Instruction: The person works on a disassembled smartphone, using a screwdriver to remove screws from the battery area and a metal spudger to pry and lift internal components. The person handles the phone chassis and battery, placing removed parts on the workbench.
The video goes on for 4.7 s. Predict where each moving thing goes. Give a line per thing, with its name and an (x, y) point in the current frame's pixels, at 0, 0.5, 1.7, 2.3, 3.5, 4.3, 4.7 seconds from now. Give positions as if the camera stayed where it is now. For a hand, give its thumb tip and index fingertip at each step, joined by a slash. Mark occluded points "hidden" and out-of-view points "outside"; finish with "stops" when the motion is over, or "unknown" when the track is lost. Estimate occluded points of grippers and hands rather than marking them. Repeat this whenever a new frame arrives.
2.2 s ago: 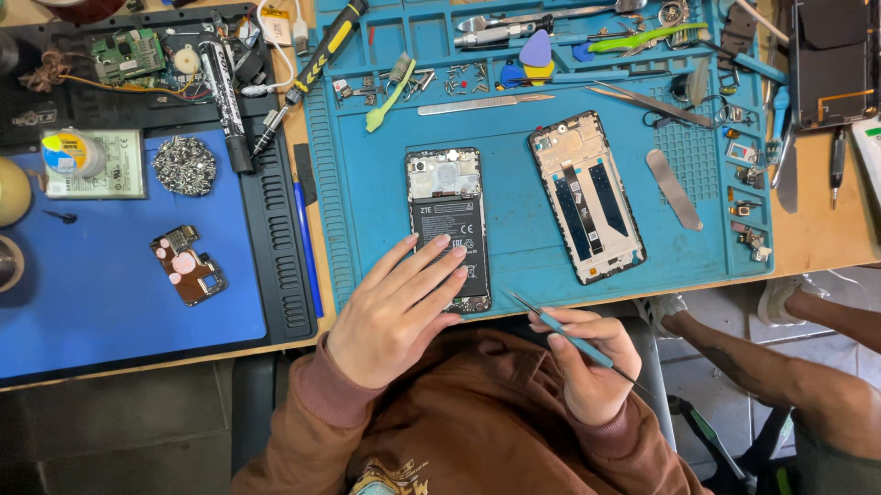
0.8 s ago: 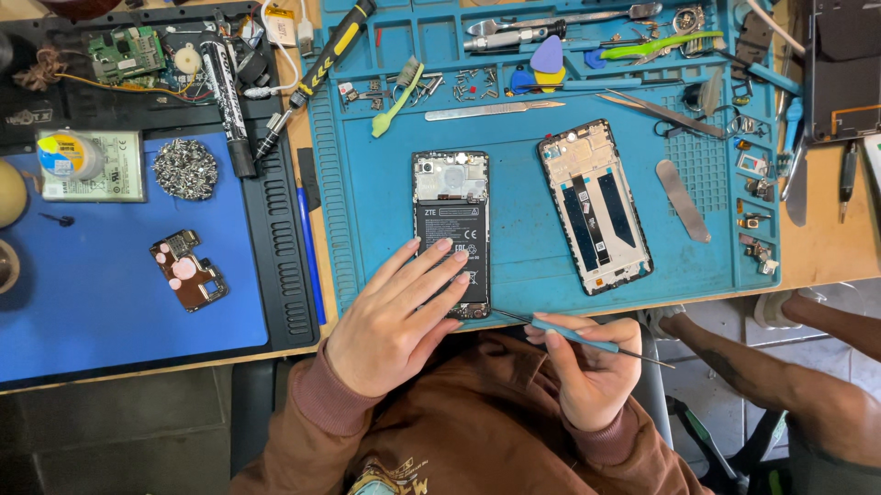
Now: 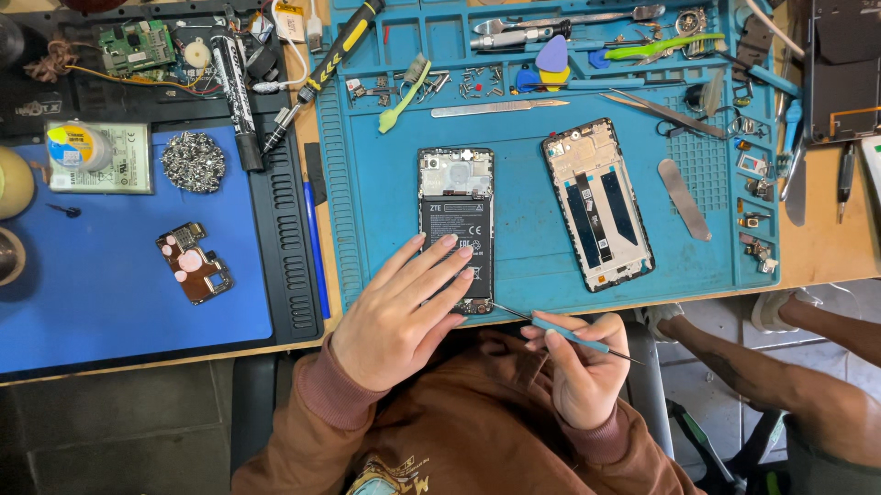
blue-handled metal spudger: (569, 334) (571, 337) (593, 332) (595, 330) (612, 348) stops
left hand: (464, 310)/(474, 276) (468, 310)/(475, 276) (467, 312)/(473, 277) (490, 312)/(474, 274) (489, 294)/(476, 268) (488, 293)/(478, 267) (501, 303)/(475, 273)
right hand: (554, 335)/(580, 339) (553, 337)/(582, 342) (580, 334)/(605, 337) (577, 327)/(585, 336) (613, 384)/(614, 366) (610, 380)/(614, 358) (607, 378)/(619, 363)

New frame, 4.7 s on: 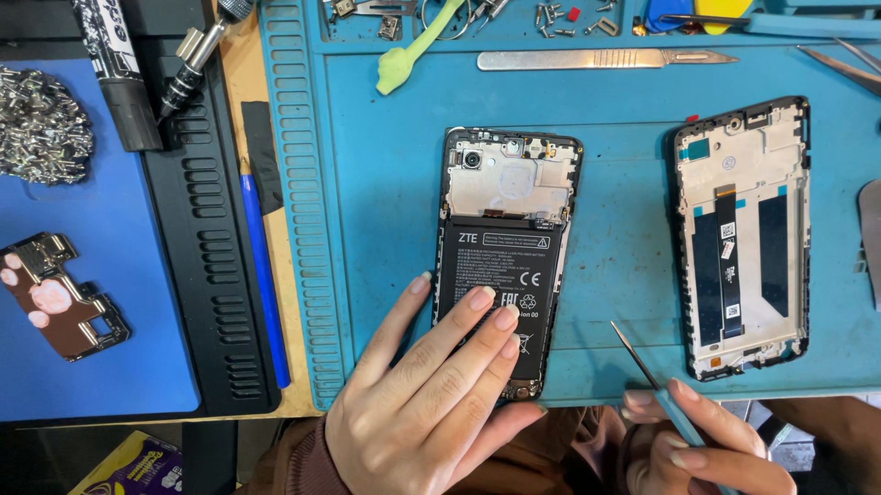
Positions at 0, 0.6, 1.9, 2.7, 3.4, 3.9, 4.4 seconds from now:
blue-handled metal spudger: (690, 435) (692, 433) (711, 461) (700, 457) (730, 456) (682, 376) (613, 297)
left hand: (549, 402)/(514, 353) (549, 401)/(515, 351) (539, 393)/(510, 351) (539, 394)/(507, 351) (539, 394)/(507, 351) (545, 410)/(516, 360) (528, 415)/(515, 365)
right hand: (673, 474)/(692, 454) (681, 489)/(690, 444) outside/(752, 450) (678, 464)/(737, 442) (781, 434)/(690, 399) (674, 390)/(719, 338) (604, 311)/(638, 283)

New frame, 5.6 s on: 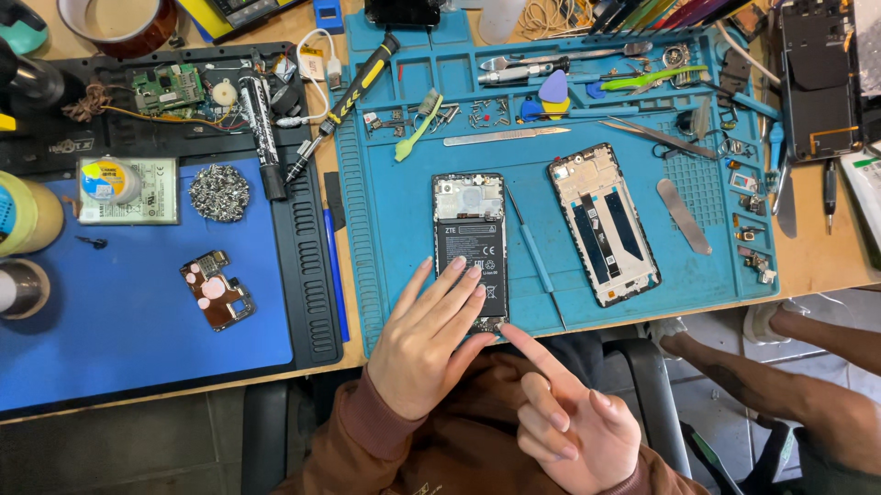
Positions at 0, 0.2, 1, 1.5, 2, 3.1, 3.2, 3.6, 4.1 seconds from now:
right hand: (593, 395)/(507, 331) (595, 393)/(506, 330) (610, 393)/(505, 328) (615, 391)/(507, 327) (607, 389)/(506, 329) (598, 384)/(506, 329) (597, 383)/(506, 329) (593, 384)/(505, 330) (604, 393)/(528, 355)

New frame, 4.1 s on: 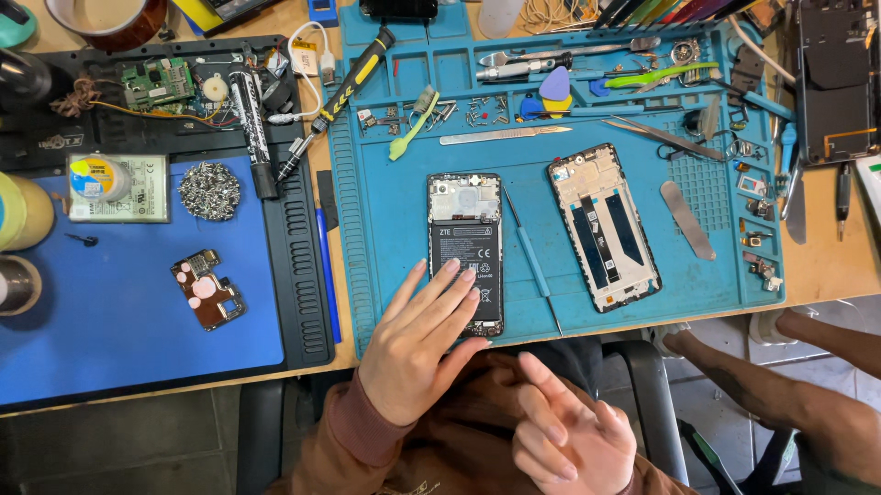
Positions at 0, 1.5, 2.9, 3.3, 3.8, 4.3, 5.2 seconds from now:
left hand: (489, 335)/(480, 298) (473, 329)/(467, 331) (483, 331)/(484, 326) (480, 333)/(479, 332) (477, 327)/(475, 325) (466, 326)/(465, 326) (469, 329)/(465, 325)
right hand: (599, 404)/(523, 362) (497, 324)/(496, 290) (498, 324)/(501, 297) (500, 326)/(498, 299) (492, 324)/(493, 299) (483, 316)/(486, 294) (484, 318)/(482, 297)

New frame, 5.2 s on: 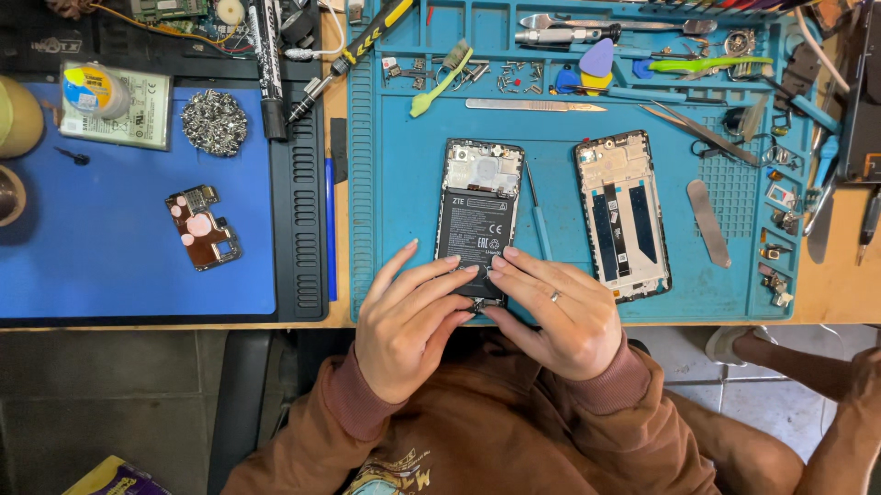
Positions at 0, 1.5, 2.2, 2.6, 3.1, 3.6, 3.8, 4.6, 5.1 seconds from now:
left hand: (474, 309)/(469, 305) (478, 313)/(460, 304) (479, 310)/(459, 307) (479, 314)/(458, 311) (480, 313)/(466, 309) (480, 313)/(469, 315) (480, 322)/(474, 327) (465, 310)/(437, 269) (469, 320)/(436, 258)
right hand: (490, 300)/(491, 278) (496, 292)/(496, 268) (492, 292)/(495, 265) (494, 293)/(495, 267) (501, 300)/(495, 278) (493, 326)/(499, 299) (493, 325)/(495, 318) (484, 309)/(487, 295) (481, 297)/(482, 291)

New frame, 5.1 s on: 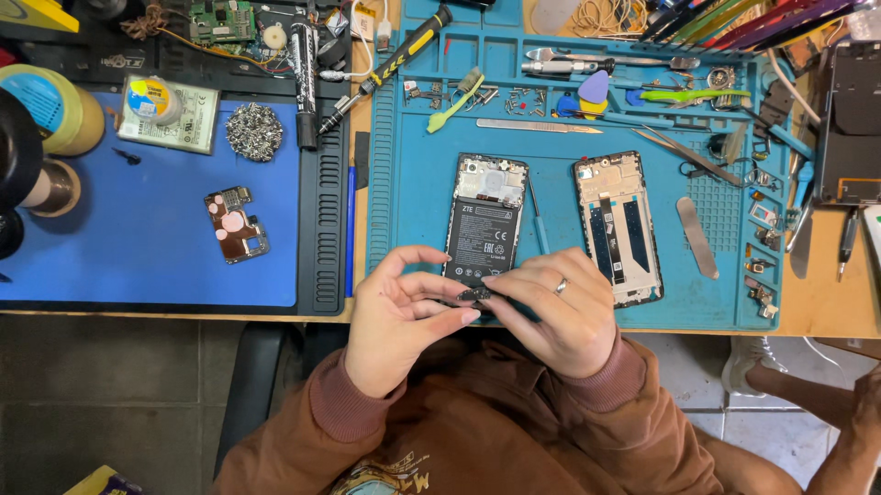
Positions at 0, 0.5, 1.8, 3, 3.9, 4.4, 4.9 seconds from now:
phone chassis with ZTE battery: (485, 231) (485, 231) (485, 231) (473, 226) (459, 258) stops
small charging-port circuit board: (476, 293) (487, 280) (259, 194) (273, 190) stops
left hand: (474, 316)/(444, 259) (440, 307)/(418, 254) (298, 327)/(309, 319) (501, 250)/(441, 172) (454, 296)/(475, 202) stops
right hand: (486, 290)/(487, 284) (493, 280)/(496, 270) (283, 210)/(299, 176) (555, 281)/(572, 260) (554, 244)/(561, 213) (525, 246)/(522, 219) (526, 246)/(518, 218)

